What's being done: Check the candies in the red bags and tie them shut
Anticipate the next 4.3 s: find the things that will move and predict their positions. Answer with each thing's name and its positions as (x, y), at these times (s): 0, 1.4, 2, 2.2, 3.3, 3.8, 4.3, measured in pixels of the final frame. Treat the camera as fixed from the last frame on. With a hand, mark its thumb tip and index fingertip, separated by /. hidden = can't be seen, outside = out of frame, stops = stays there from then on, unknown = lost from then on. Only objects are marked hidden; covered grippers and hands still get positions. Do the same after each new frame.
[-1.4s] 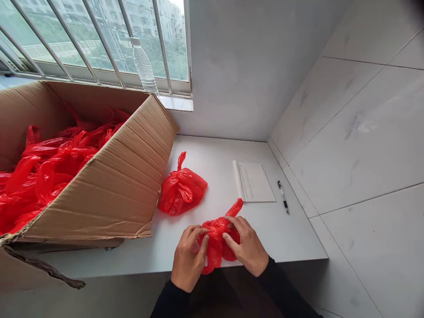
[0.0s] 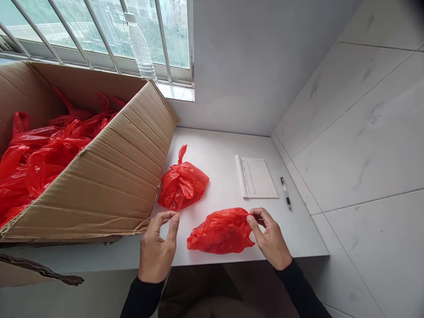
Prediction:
red plastic bag of candies: (222, 231) (213, 239) (206, 247) (213, 248) (213, 250) (221, 245) (215, 249)
left hand: (183, 219)/(184, 216) (179, 240)/(182, 228) (177, 243)/(167, 224) (192, 246)/(177, 242) (192, 248)/(195, 260) (193, 251)/(191, 264) unknown
right hand: (247, 217)/(245, 218) (260, 221)/(259, 213) (261, 229)/(258, 219) (260, 230)/(257, 218) (234, 237)/(229, 225) unknown

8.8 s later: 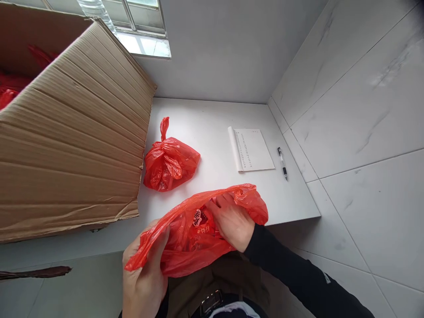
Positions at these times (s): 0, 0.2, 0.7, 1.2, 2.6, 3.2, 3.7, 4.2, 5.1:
red plastic bag of candies: (197, 231) (197, 231) (198, 232) (197, 231) (209, 230) (218, 223) (214, 224) (205, 247) (205, 236)
right hand: (214, 216)/(207, 210) (221, 216)/(211, 211) (218, 243)/(206, 240) (221, 225)/(208, 206) (246, 218)/(242, 205) (237, 205)/(236, 209) (277, 210)/(271, 202) (246, 260)/(241, 280) (235, 236)/(224, 239)

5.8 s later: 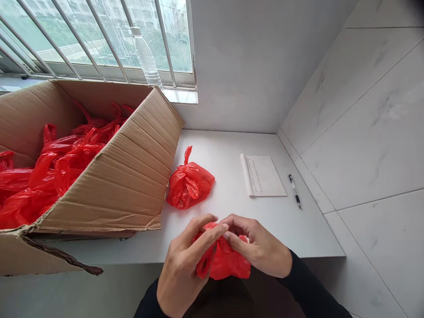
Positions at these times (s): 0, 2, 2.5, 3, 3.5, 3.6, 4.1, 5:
red plastic bag of candies: (190, 185) (190, 185) (189, 188) (232, 239) (228, 239) (227, 238) (231, 228) (225, 247)
red plastic bag of candies: (224, 255) (87, 118) stops
left hand: (205, 242)/(229, 228) outside (189, 191)/(184, 181) (218, 244)/(227, 232) (209, 228)/(209, 214) (202, 223)/(204, 217) (204, 229)/(205, 221) (210, 256)/(202, 236)

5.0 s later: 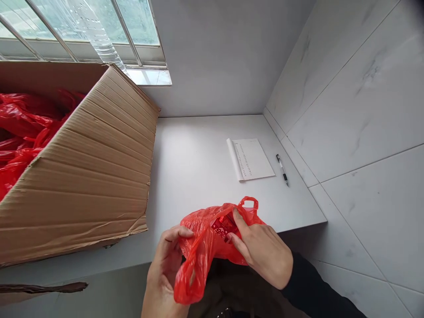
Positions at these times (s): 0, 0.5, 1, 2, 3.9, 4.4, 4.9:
red plastic bag of candies: (215, 240) (220, 231) (221, 228) (200, 253) (208, 247) stops
left hand: (196, 259)/(189, 236) (216, 268)/(184, 216) (223, 241)/(214, 214) (157, 256)/(153, 243) unknown
right hand: (233, 233)/(231, 213) (243, 246)/(227, 230) (227, 261)/(216, 256) (235, 231)/(227, 218) (232, 219)/(224, 212) (233, 222)/(218, 217) (224, 226)/(222, 210)

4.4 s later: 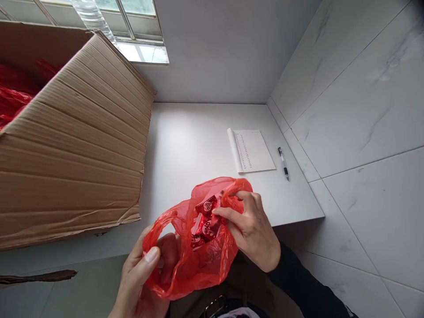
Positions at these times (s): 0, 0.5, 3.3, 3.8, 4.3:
red plastic bag of candies: (199, 238) (200, 240) (197, 285) (182, 283) (201, 273)
left hand: (162, 242)/(165, 224) (160, 245)/(161, 237) (191, 248)/(209, 226) (198, 280)/(205, 278) (197, 251)/(207, 235)
right hand: (230, 215)/(214, 210) (220, 219)/(218, 202) (223, 248)/(218, 254) (213, 279)/(209, 284) (200, 241)/(189, 233)

